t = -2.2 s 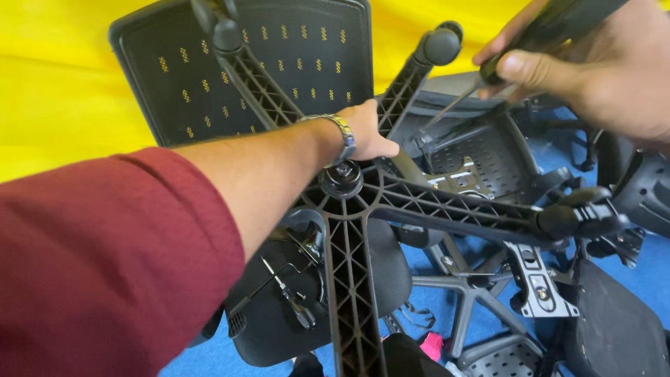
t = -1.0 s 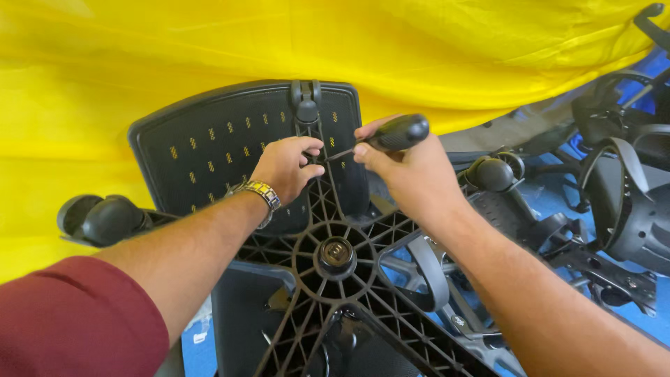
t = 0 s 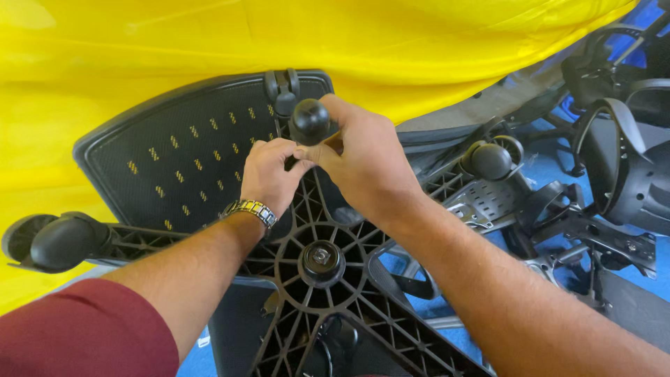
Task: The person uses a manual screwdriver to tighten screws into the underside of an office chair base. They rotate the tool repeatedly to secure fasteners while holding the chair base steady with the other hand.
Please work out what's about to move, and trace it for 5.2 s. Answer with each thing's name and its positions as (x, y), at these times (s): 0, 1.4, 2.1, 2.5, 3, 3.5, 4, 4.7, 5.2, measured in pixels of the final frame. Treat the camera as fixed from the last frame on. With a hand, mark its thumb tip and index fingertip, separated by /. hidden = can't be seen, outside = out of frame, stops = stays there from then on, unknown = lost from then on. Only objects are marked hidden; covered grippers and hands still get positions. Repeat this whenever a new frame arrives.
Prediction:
black-handled screwdriver: (309, 125) (326, 132) (289, 130) (292, 131) (305, 135) (304, 131) (307, 143) (310, 130) (318, 167)
left hand: (311, 164)/(300, 161) (300, 163)/(298, 163) (295, 161)/(295, 159) (298, 159)/(291, 161) (309, 160)/(293, 161) (303, 160)/(302, 156) (299, 165)/(300, 158) (312, 166)/(302, 158) (316, 171)/(310, 148)
right hand: (300, 151)/(307, 128) (292, 158)/(308, 126) (284, 157)/(294, 128) (282, 156)/(304, 131) (297, 161)/(300, 134) (302, 159)/(296, 133) (290, 168)/(276, 130) (290, 159)/(313, 134) (307, 181)/(294, 158)

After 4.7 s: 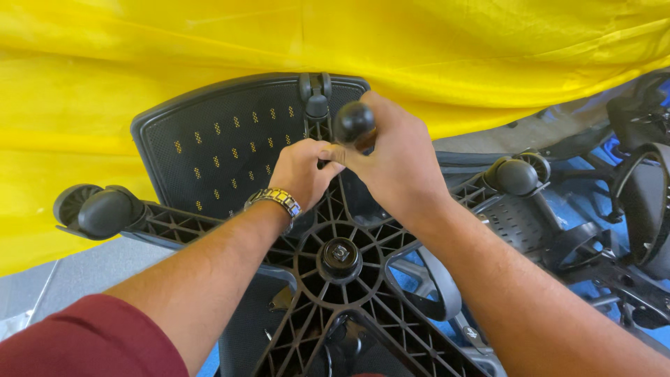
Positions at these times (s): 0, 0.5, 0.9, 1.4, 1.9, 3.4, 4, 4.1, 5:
black-handled screwdriver: (352, 126) (354, 160) (349, 113) (358, 120) (354, 115) (353, 121) (355, 120) (358, 122) (347, 116)
left hand: (344, 164)/(336, 156) (347, 169)/(345, 147) (342, 159)/(332, 148) (342, 155)/(338, 151) (342, 149)/(336, 153) (337, 153)/(329, 152) (343, 152)/(336, 145) (344, 156)/(338, 146) (338, 148)/(332, 143)
right hand: (329, 150)/(354, 129) (342, 172)/(333, 149) (321, 148)/(345, 115) (347, 150)/(352, 128) (342, 143)/(340, 114) (331, 148)/(347, 124) (337, 145)/(338, 125) (334, 146)/(346, 125) (336, 140)/(330, 115)

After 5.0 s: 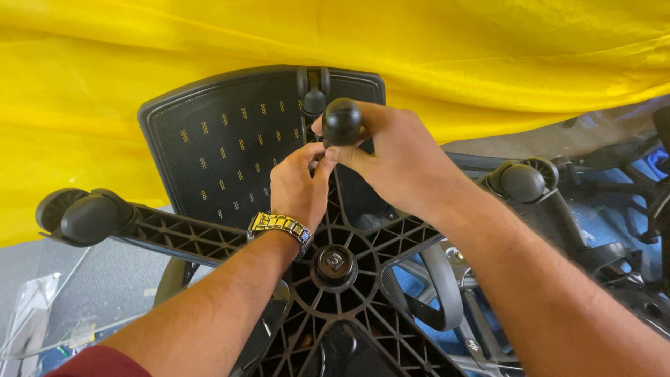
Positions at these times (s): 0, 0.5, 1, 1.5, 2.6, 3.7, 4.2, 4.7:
black-handled screwdriver: (340, 126) (350, 121) (347, 129) (348, 110) (338, 105) (331, 95) (344, 92) (346, 103)
right hand: (327, 152)/(322, 124) (324, 154)/(322, 123) (325, 161)/(316, 129) (319, 148)/(349, 122) (324, 142)/(331, 105) (323, 134)/(318, 97) (314, 133)/(333, 94) (318, 141)/(334, 100)

